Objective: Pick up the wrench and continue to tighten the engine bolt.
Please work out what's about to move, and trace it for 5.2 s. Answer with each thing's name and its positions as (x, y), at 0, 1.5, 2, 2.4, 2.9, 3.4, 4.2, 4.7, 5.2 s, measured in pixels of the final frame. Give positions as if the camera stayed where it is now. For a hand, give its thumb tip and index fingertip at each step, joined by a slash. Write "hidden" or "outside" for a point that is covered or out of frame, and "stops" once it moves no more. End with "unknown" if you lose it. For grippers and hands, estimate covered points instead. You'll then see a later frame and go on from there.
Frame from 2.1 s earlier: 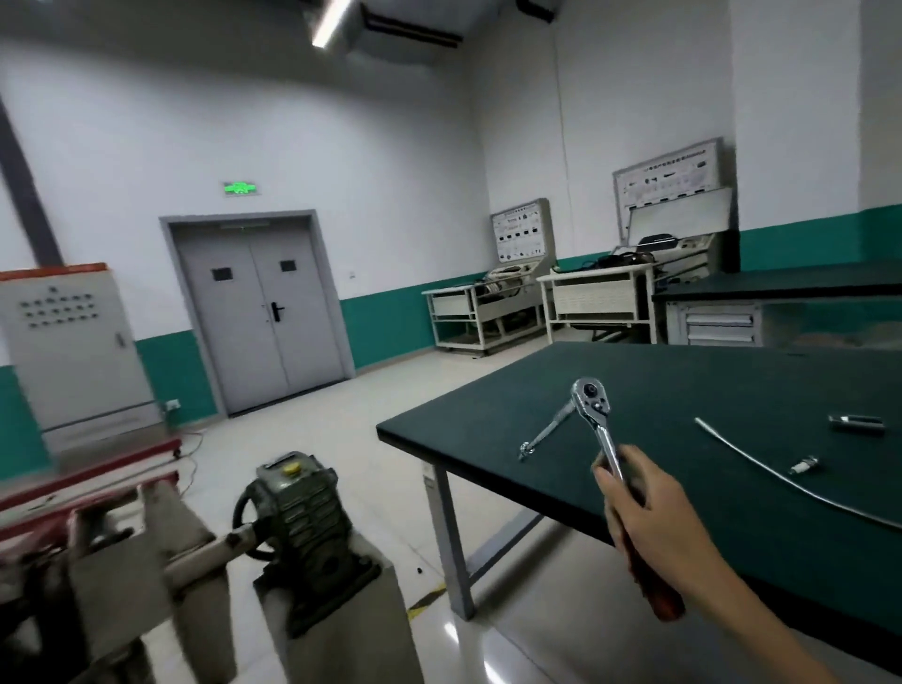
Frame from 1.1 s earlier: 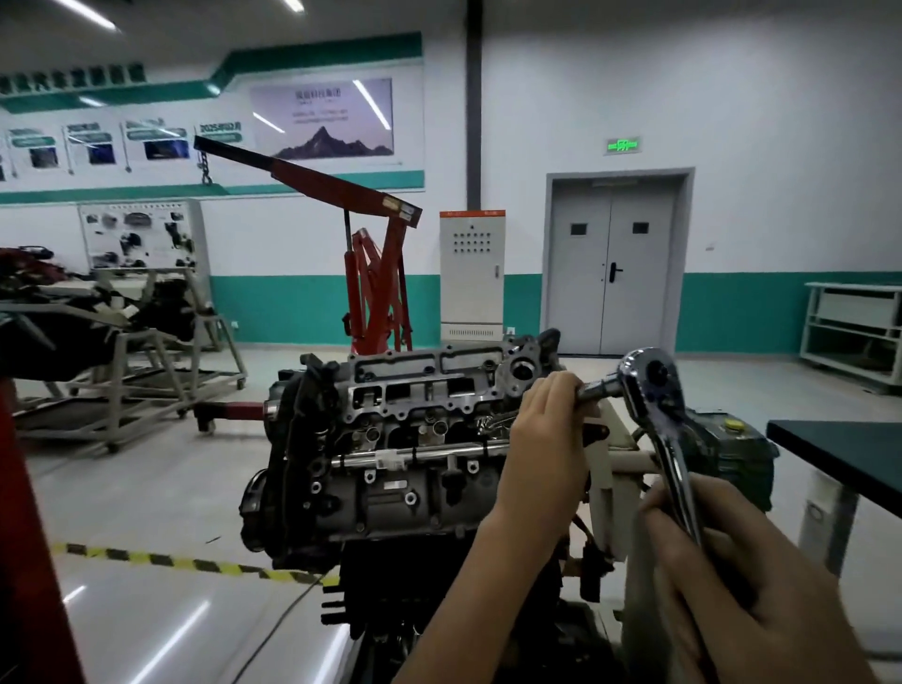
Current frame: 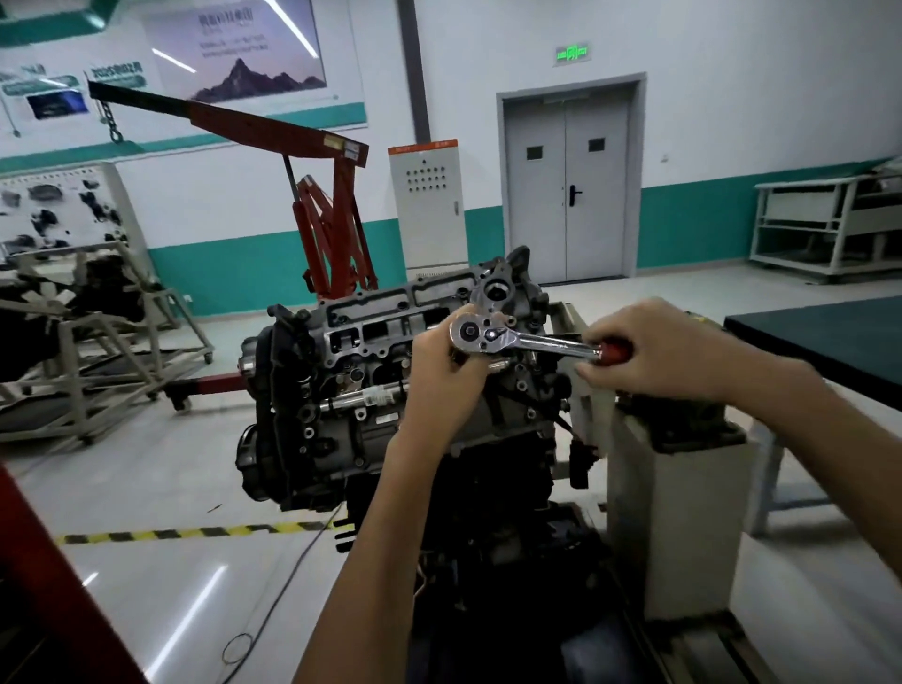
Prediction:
chrome ratchet wrench with red handle and socket extension: (561, 347) (536, 407) (567, 366) (482, 435) (496, 436) (535, 396) (489, 436) (542, 385) (538, 394)
left hand: (486, 336)/(492, 353) (497, 324)/(486, 356) (488, 336)/(494, 356) (479, 326)/(462, 355) (488, 326)/(480, 352) (489, 330)/(484, 361) (482, 324)/(467, 357) (479, 327)/(468, 365) (486, 329)/(480, 362)
right hand: (569, 371)/(595, 378) (542, 465)/(565, 473) (595, 405)/(600, 405) (461, 512)/(483, 525) (468, 514)/(502, 523) (532, 430)/(549, 439) (463, 498)/(486, 510) (565, 412)/(580, 400) (563, 447)/(571, 445)

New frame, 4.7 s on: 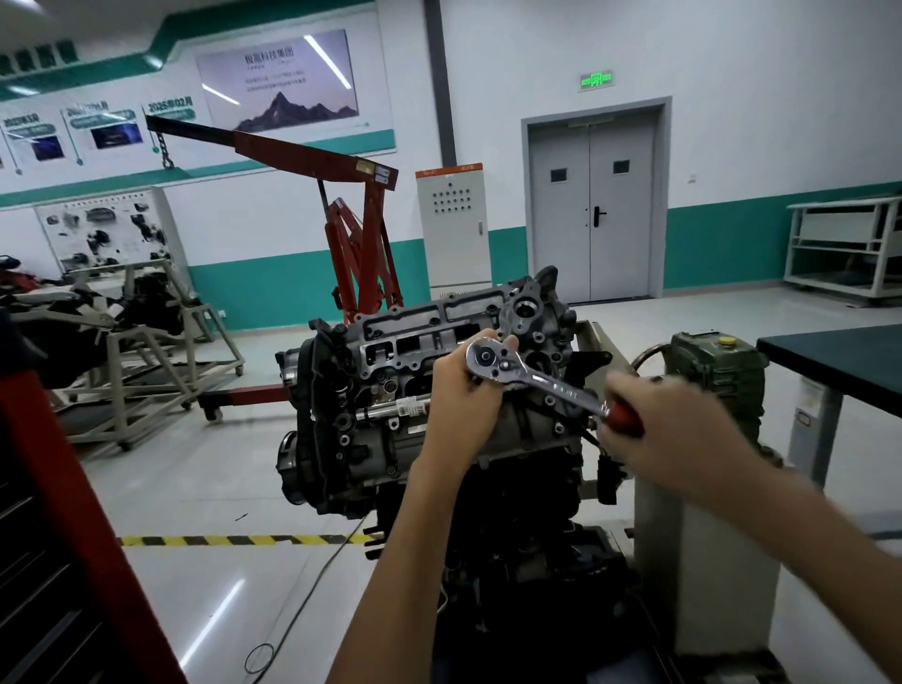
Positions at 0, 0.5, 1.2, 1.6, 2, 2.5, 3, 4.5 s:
chrome ratchet wrench with red handle and socket extension: (572, 396) (569, 404) (574, 394) (499, 456) (569, 405) (560, 417) (502, 458) (556, 420)
left hand: (512, 341)/(503, 375) (519, 342)/(514, 372) (513, 342)/(501, 373) (511, 342)/(490, 373) (513, 343)/(521, 372) (517, 343)/(490, 379) (513, 340)/(492, 377) (511, 338)/(483, 378)
right hand: (594, 423)/(609, 411) (593, 456)/(601, 454) (607, 439)/(612, 429) (468, 522)/(482, 532) (601, 451)/(605, 437) (586, 471)/(589, 464) (478, 527)/(486, 531) (589, 477)/(576, 469)

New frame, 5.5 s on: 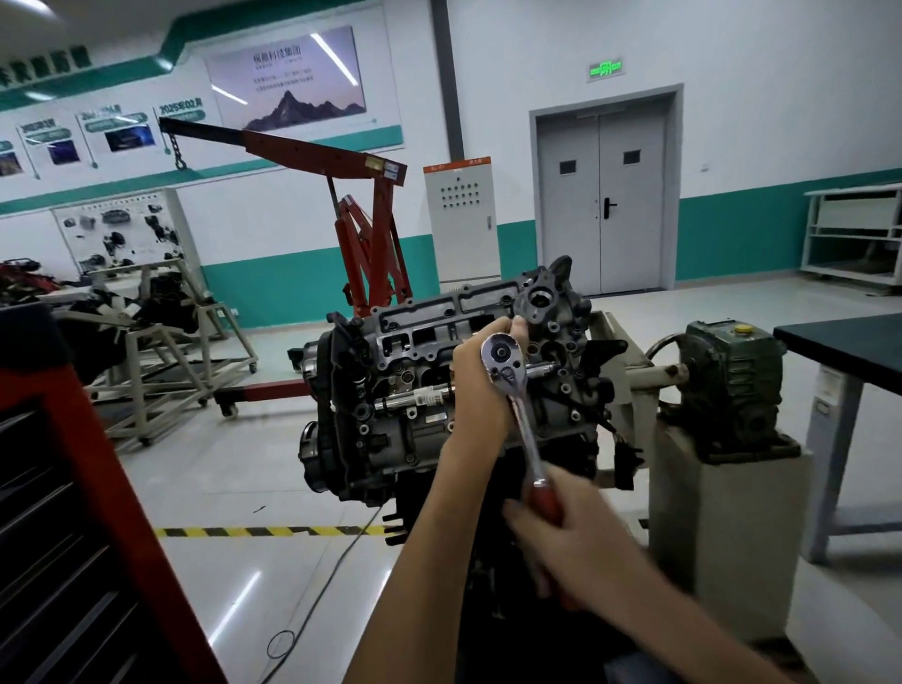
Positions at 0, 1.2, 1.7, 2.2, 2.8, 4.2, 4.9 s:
chrome ratchet wrench with red handle and socket extension: (530, 446) (588, 400) (598, 381) (534, 448) (520, 451) (529, 444) (532, 446)
left hand: (519, 321)/(509, 356) (526, 321)/(520, 362) (535, 325)/(518, 357) (528, 323)/(519, 366) (530, 319)/(524, 361) (540, 320)/(529, 364) (532, 328)/(521, 368)
right hand: (500, 507)/(516, 519) (612, 436)/(612, 427) (629, 422)/(620, 417) (519, 505)/(527, 511) (491, 514)/(497, 511) (506, 508)/(511, 510) (523, 506)/(533, 509)

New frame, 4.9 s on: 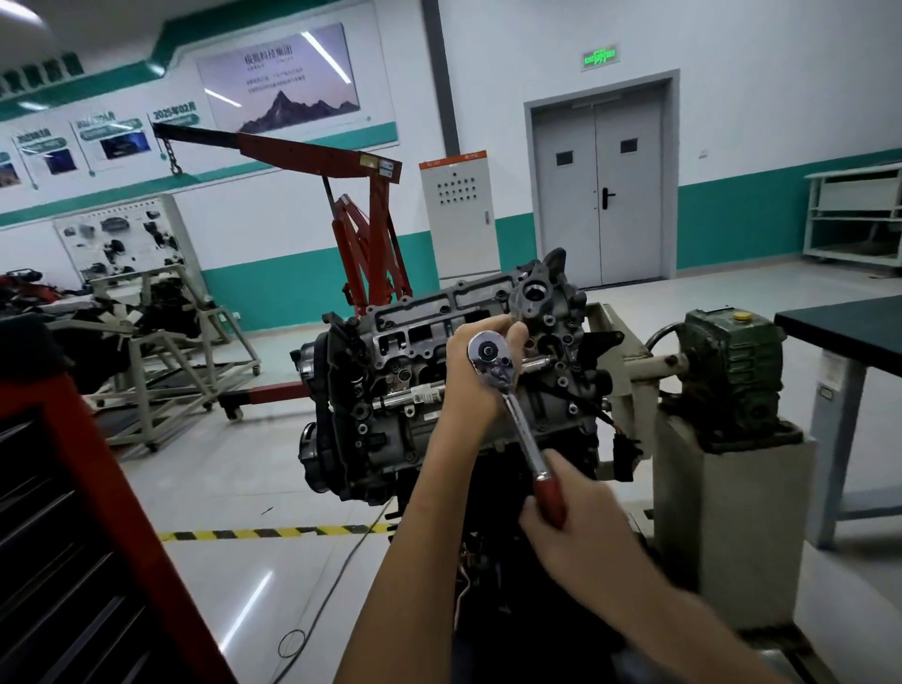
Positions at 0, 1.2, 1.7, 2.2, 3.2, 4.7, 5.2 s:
chrome ratchet wrench with red handle and socket extension: (527, 440) (531, 438) (579, 411) (595, 374) (527, 442) (531, 438) (540, 432)
left hand: (525, 322)/(514, 363) (532, 314)/(528, 346) (530, 323)/(516, 355) (536, 337)/(504, 363) (522, 307)/(518, 354) (520, 323)/(511, 356) (523, 312)/(523, 344)
right hand: (519, 501)/(528, 503) (506, 504)/(518, 505) (594, 462)/(596, 452) (630, 415)/(623, 413) (501, 511)/(503, 499) (526, 503)/(534, 497) (526, 499)/(542, 496)

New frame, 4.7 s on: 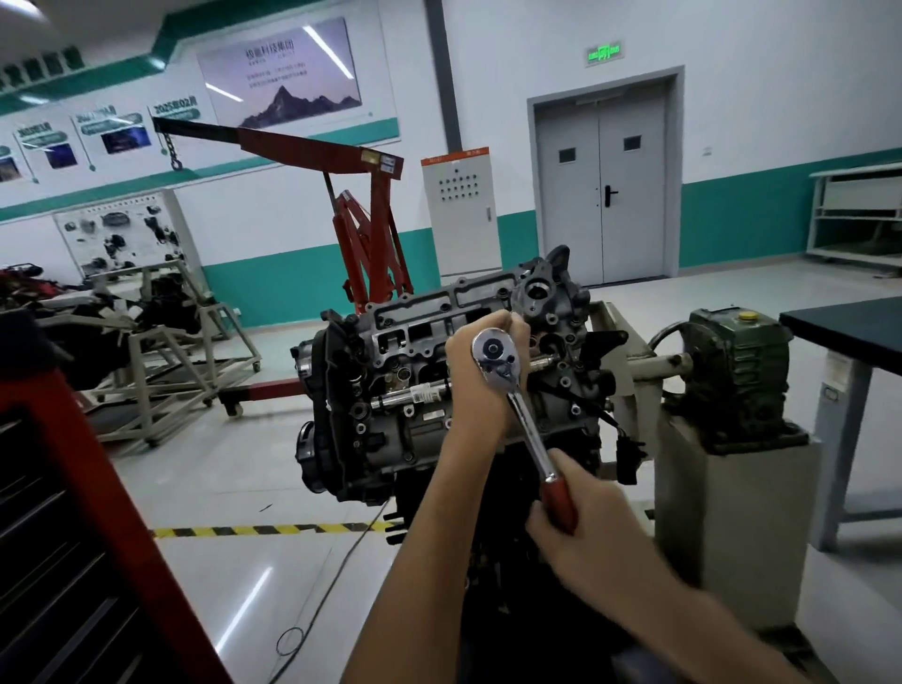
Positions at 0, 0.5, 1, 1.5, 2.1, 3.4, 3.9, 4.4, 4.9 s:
chrome ratchet wrench with red handle and socket extension: (534, 441) (543, 435) (591, 397) (605, 375) (572, 408) (525, 442) (534, 443) (596, 387) (576, 400)
left hand: (523, 322)/(514, 356) (526, 311)/(526, 344) (533, 319)/(517, 354) (542, 330)/(524, 353) (535, 321)/(513, 356) (519, 325)/(512, 357) (523, 325)/(515, 350) (532, 325)/(529, 354) (525, 329)/(505, 364)
right hand: (528, 508)/(537, 503) (528, 504)/(545, 502) (617, 441)/(613, 423) (641, 421)/(631, 413) (591, 477)/(585, 466) (515, 508)/(524, 505) (511, 512)/(516, 499) (630, 433)/(622, 417) (610, 462)/(597, 452)

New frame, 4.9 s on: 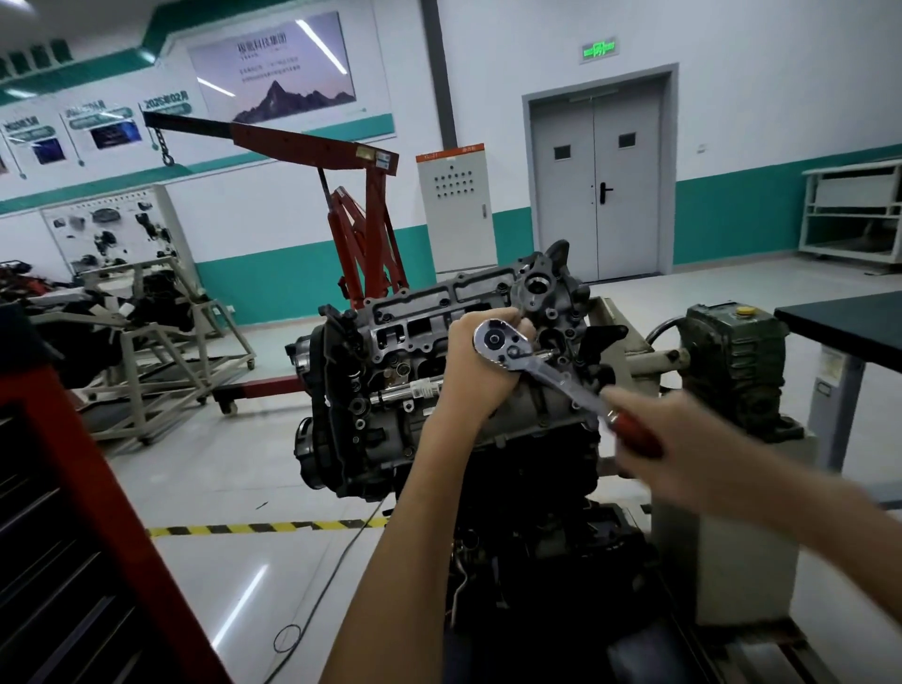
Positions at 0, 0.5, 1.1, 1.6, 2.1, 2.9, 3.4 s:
chrome ratchet wrench with red handle and socket extension: (579, 394) (515, 441) (526, 437) (590, 395) (592, 382) (597, 365) (536, 439)
right hand: (614, 456)/(601, 445) (487, 511)/(491, 502) (504, 505)/(520, 503) (621, 445)/(609, 419) (629, 430)/(625, 422) (639, 399)/(620, 383) (535, 512)/(540, 506)

